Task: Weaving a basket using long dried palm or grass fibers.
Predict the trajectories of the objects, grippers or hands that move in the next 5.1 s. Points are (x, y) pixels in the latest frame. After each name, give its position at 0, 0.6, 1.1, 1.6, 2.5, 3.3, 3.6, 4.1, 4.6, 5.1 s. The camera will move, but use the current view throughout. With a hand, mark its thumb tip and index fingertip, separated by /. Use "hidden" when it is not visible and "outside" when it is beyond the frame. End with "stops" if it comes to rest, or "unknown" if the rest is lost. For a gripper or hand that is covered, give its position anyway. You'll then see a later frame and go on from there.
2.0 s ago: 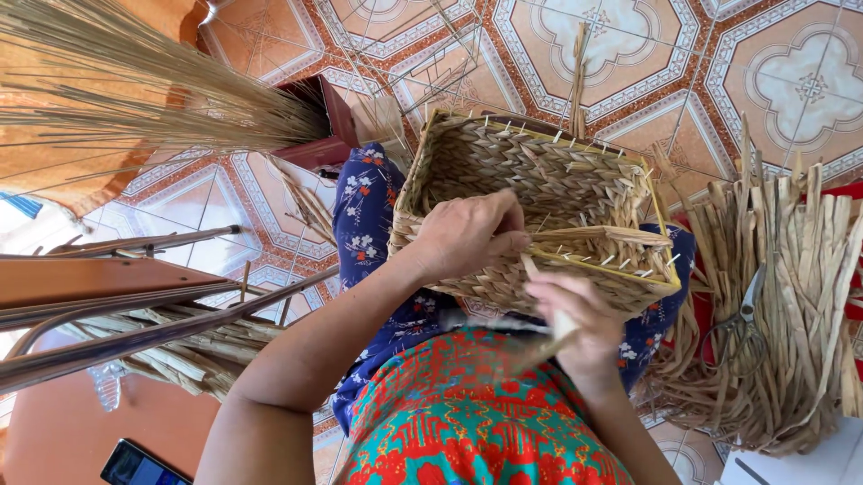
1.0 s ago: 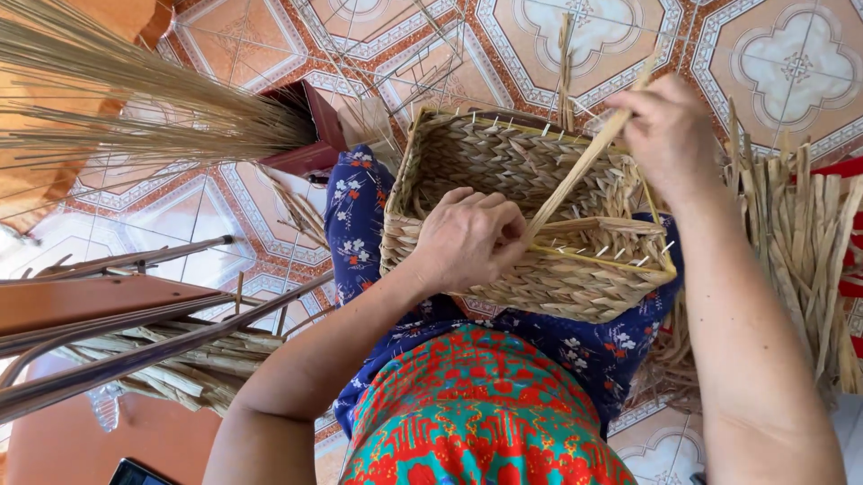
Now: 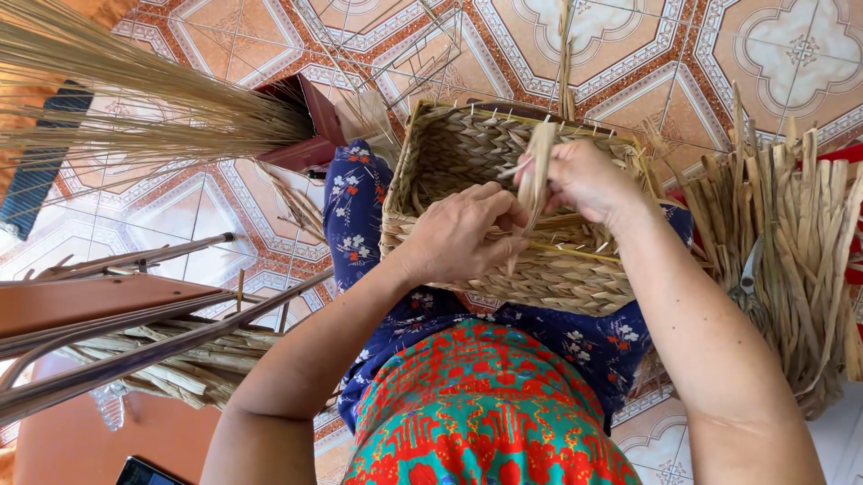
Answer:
rectangular woven basket: (519, 199) (524, 201) (523, 205) (532, 205) (547, 220) (526, 207) stops
flat dried fiber strip: (539, 155) (516, 271) (494, 362) (640, 279) (629, 240) (599, 147) (612, 167) (594, 184) (561, 197) (547, 287)
left hand: (519, 248)/(514, 227) (519, 233)/(513, 217) (519, 233)/(500, 229) (524, 240)/(524, 225) (485, 59)/(501, 81) (532, 230)/(537, 222) (539, 240)/(537, 232) (534, 264)/(529, 243) (539, 246)/(534, 236) (537, 239)/(525, 234)
right hand: (534, 155)/(525, 163) (537, 307)/(542, 307) (507, 309)/(495, 285) (602, 297)/(586, 287) (586, 292)/(573, 287) (620, 117)/(665, 62) (652, 129)/(642, 119) (615, 144)/(596, 156) (565, 197)/(561, 198) (565, 328)/(572, 322)

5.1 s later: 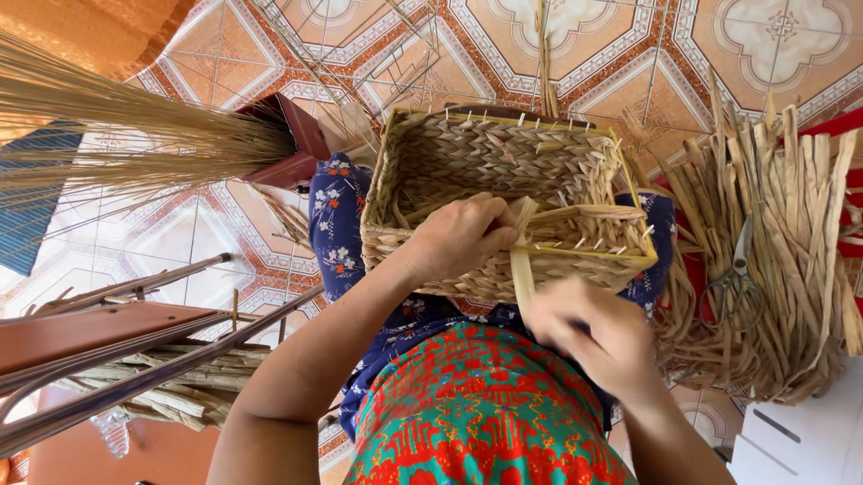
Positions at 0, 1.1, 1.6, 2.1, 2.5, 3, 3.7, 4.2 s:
flat dried fiber strip: (523, 280) (578, 118) (568, 158) (556, 163) (538, 195) (527, 291) (636, 296) (563, 134)
left hand: (513, 234)/(502, 229) (529, 235)/(515, 230) (519, 245)/(515, 234) (518, 249)/(512, 223) (528, 239)/(515, 227) (524, 236)/(507, 221) (520, 241)/(516, 231) (534, 219)/(522, 223)
right hand: (543, 319)/(549, 313) (585, 123)/(604, 101) (595, 119)/(581, 117) (570, 128)/(553, 139) (536, 183)/(536, 189) (559, 352)/(562, 348) (587, 289)/(569, 282) (558, 134)/(561, 94)

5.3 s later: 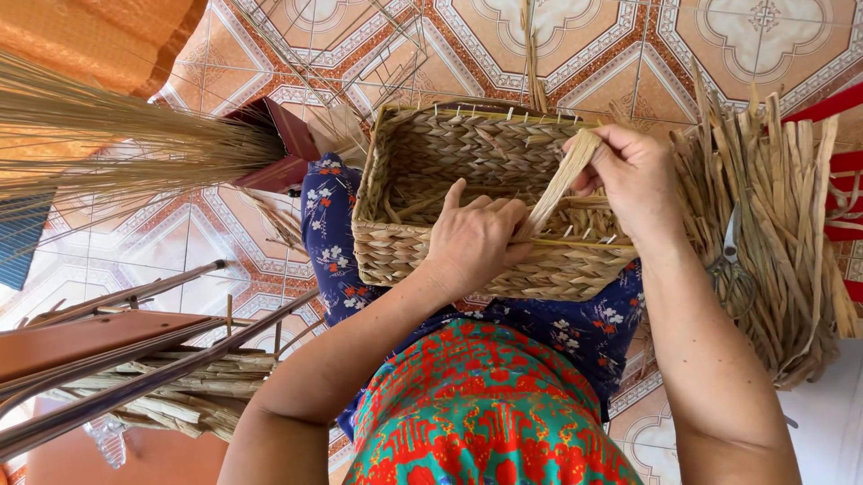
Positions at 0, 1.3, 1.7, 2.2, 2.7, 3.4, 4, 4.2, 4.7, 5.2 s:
flat dried fiber strip: (566, 172) (580, 321) (656, 309) (594, 135) (561, 177) (552, 185) (531, 219) (550, 283) (636, 288) (604, 250)
left hand: (529, 246)/(514, 228) (524, 226)/(507, 229) (517, 241)/(513, 229) (521, 251)/(524, 241) (533, 257)/(521, 234) (529, 250)/(516, 224) (532, 240)/(518, 233) (529, 240)/(510, 232) (525, 243)/(515, 228) (540, 246)/(535, 236)
right hand: (582, 140)/(568, 146) (608, 344)/(603, 302) (595, 283)/(589, 276) (579, 163)/(593, 132) (581, 143)/(572, 135) (562, 155)/(550, 156) (540, 276)/(543, 258) (588, 317)/(593, 306) (591, 291)/(579, 280) (571, 235)/(573, 221)

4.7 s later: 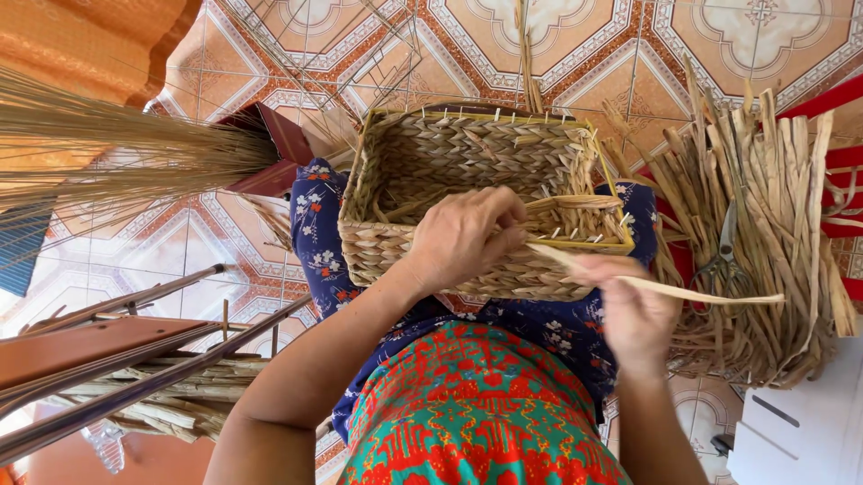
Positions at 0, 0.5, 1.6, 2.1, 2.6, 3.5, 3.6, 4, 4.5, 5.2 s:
flat dried fiber strip: (634, 283) (599, 245) (563, 190) (547, 216) (577, 278) (572, 337) (576, 332) (561, 154) (579, 194) (557, 241)
left hand: (521, 240)/(511, 225) (536, 243)/(531, 232) (541, 252)/(530, 217) (534, 237)/(528, 231) (534, 234)/(525, 229) (526, 262)/(549, 236) (526, 262)/(548, 236) (552, 239)/(543, 230) (564, 258)/(544, 242) (549, 251)/(540, 233)
right hand: (589, 287)/(577, 276) (567, 231)/(568, 217) (572, 163)/(561, 159) (569, 209)/(565, 193) (598, 312)/(602, 303) (557, 321)/(558, 307) (562, 302)/(561, 288) (569, 135)/(583, 92) (597, 173)/(585, 162) (566, 224)/(558, 214)

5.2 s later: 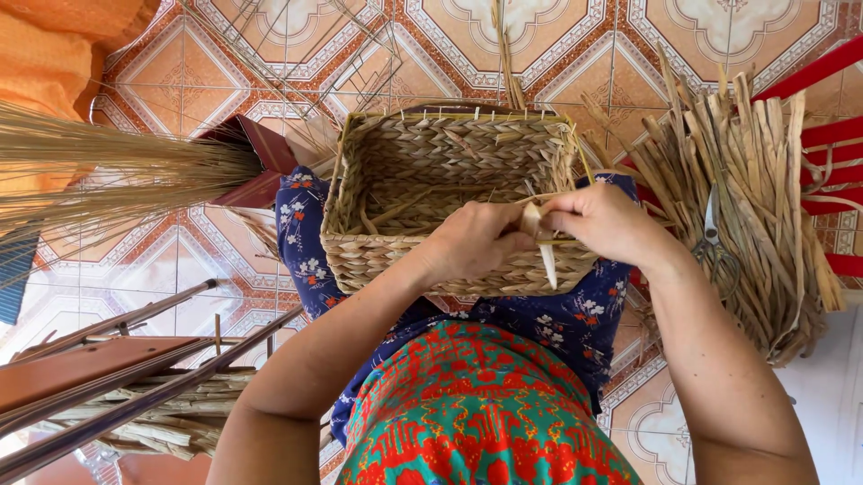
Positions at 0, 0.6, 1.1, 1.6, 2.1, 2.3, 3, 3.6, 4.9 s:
flat dried fiber strip: (539, 236) (576, 263) (544, 289) (544, 169) (553, 203) (549, 216) (549, 218) (589, 265) (568, 213)
left hand: (531, 245)/(522, 228) (532, 231)/(516, 226) (527, 253)/(540, 236) (546, 228)/(535, 224) (545, 252)/(528, 234) (538, 252)/(525, 227) (548, 233)/(529, 229) (542, 248)/(537, 234) (559, 249)/(548, 230)
right hand: (548, 218)/(539, 208) (598, 278)/(606, 273) (542, 329)/(554, 322) (573, 125)/(564, 96) (570, 178)/(558, 173) (555, 199)/(553, 195) (573, 235)/(570, 221) (645, 289)/(657, 283) (582, 199)/(567, 186)

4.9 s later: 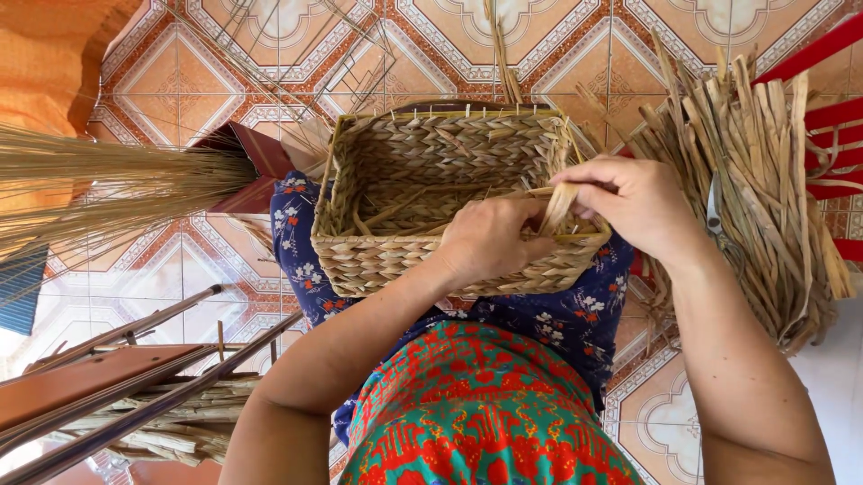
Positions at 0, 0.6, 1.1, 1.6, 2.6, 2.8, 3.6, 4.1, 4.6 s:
flat dried fiber strip: (560, 205) (554, 212) (554, 240) (571, 255) (563, 200) (559, 213) (553, 221) (559, 227) (567, 246)
right hand: (573, 190)/(557, 178) (566, 205)/(559, 193) (576, 233)/(569, 219) (579, 261)/(590, 260) (576, 175)/(574, 156) (573, 200)/(557, 182) (561, 216)/(556, 200) (578, 225)/(573, 214) (562, 259)/(575, 253)

